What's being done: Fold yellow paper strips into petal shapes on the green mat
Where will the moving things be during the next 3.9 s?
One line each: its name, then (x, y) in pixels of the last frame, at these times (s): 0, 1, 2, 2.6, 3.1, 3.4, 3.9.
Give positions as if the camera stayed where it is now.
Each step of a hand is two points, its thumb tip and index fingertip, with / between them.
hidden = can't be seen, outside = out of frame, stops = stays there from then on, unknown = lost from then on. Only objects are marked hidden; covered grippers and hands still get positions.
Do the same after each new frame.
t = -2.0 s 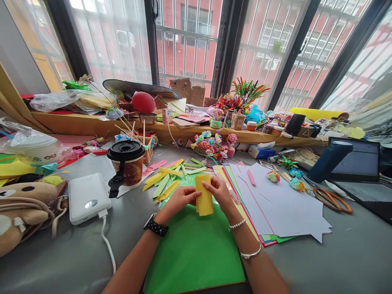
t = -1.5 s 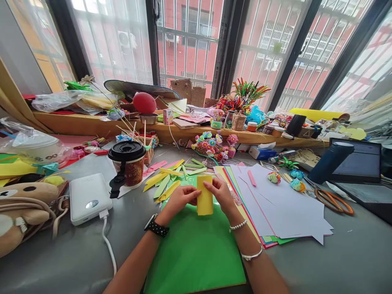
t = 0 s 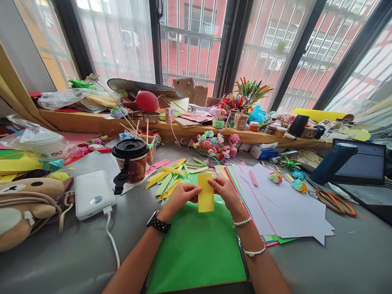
folded yellow paper: (206, 193) (203, 192) (200, 185) (196, 183) (198, 190) (196, 200) (196, 202)
left hand: (203, 189)/(203, 194) (200, 186)/(198, 189) (199, 186)/(197, 187) (199, 187)/(197, 187) (194, 183)/(192, 183) (196, 190)/(196, 192) (196, 192)/(197, 196)
right hand: (209, 181)/(207, 185) (206, 184)/(206, 186) (203, 187)/(208, 191) (204, 185)/(206, 187) (206, 186)/(207, 189) (203, 191)/(204, 194) (202, 192)/(202, 195)

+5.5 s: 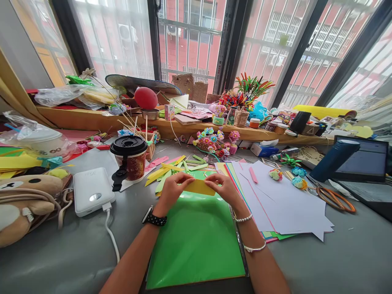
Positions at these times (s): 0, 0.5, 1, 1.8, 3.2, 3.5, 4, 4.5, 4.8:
folded yellow paper: (200, 187) (194, 196) (194, 202) (195, 207) stops
small translucent white ruler: (220, 169) (220, 169) (224, 174) (215, 180) (218, 194) (219, 194) (219, 193) (219, 198) (220, 201)
left hand: (194, 180)/(194, 181) (192, 182)/(191, 186) (196, 190)/(198, 183) (202, 217)/(199, 192) (201, 215)/(198, 187) (200, 215)/(197, 186) (201, 215)/(197, 186) (201, 213)/(197, 187) (196, 208)/(198, 189)
right hand: (206, 182)/(205, 183) (212, 178)/(212, 182) (231, 181)/(228, 181) (216, 181)/(214, 182) (206, 190)/(202, 189) (206, 191)/(203, 193) (206, 192)/(203, 194) (207, 198)/(204, 199) (207, 203)/(205, 205)

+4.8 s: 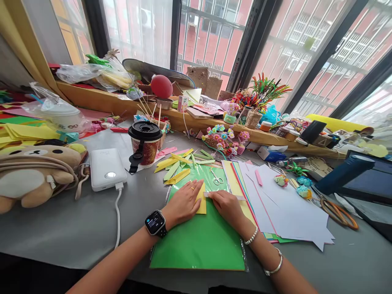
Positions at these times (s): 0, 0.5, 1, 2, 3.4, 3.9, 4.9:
small translucent white ruler: (225, 196) (226, 202) (229, 213) (225, 189) (230, 217) (227, 192) (229, 206)
right hand: (212, 197)/(210, 199) (214, 204)/(211, 206) (216, 218)/(210, 218) (212, 188)/(210, 190) (217, 226)/(210, 224) (214, 188)/(211, 188) (215, 210)/(211, 209)

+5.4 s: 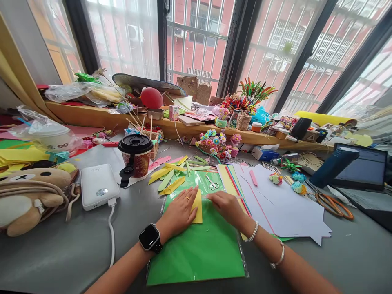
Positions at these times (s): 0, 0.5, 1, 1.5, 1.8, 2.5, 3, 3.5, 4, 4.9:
small translucent white ruler: (224, 198) (220, 194) (224, 211) (223, 208) (224, 222) (219, 195) (224, 212) (221, 196) (221, 202) (219, 195)
right hand: (211, 202)/(209, 203) (207, 196)/(206, 198) (211, 220)/(205, 219) (213, 217)/(208, 217) (213, 236)/(206, 234) (206, 196)/(205, 198) (210, 220)/(206, 219) (214, 201)/(209, 200) (207, 206)/(205, 206) (205, 196)/(204, 199)

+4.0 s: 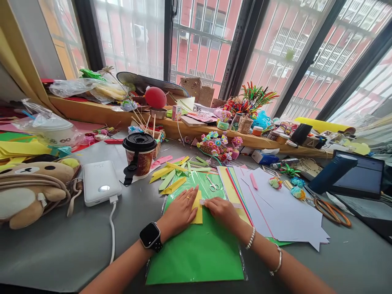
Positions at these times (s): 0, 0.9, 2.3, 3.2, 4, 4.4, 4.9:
folded yellow paper: (197, 207) (197, 209) (197, 209) (194, 210) (202, 188) (210, 169) (200, 170)
small translucent white ruler: (221, 203) (219, 196) (224, 228) (226, 182) hidden hidden hidden
left hand: (197, 207)/(200, 188) (196, 208)/(201, 189) (195, 208)/(200, 190) (194, 202)/(199, 204) (203, 180)/(201, 185) (195, 168)/(196, 171) (198, 170)/(197, 173)
right hand: (207, 206)/(205, 207) (205, 197)/(204, 200) (211, 237)/(203, 234) (221, 185)/(220, 177) (209, 179)/(208, 182) (219, 168)/(217, 170) (208, 172)/(207, 176)

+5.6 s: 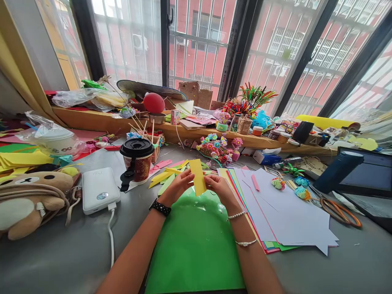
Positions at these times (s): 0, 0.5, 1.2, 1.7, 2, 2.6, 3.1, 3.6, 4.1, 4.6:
folded yellow paper: (198, 177) (198, 177) (198, 172) (197, 172) (198, 172) (198, 176) (201, 176) (203, 175) (208, 173) (209, 174)
left hand: (196, 175)/(203, 170) (201, 178)/(203, 170) (201, 179)/(204, 170) (201, 180)/(204, 169) (201, 179)/(201, 170) (200, 179)/(200, 171) (195, 174)/(199, 167) (202, 174)/(203, 168) (209, 177)/(211, 171) (210, 179)/(213, 175)
right hand: (205, 177)/(201, 180) (199, 187)/(200, 170) (201, 187)/(202, 168) (202, 189)/(202, 170) (198, 187)/(200, 168) (200, 185)/(201, 168) (209, 176)/(210, 165) (209, 175)/(206, 169) (214, 173)/(209, 168) (214, 174)/(210, 168)

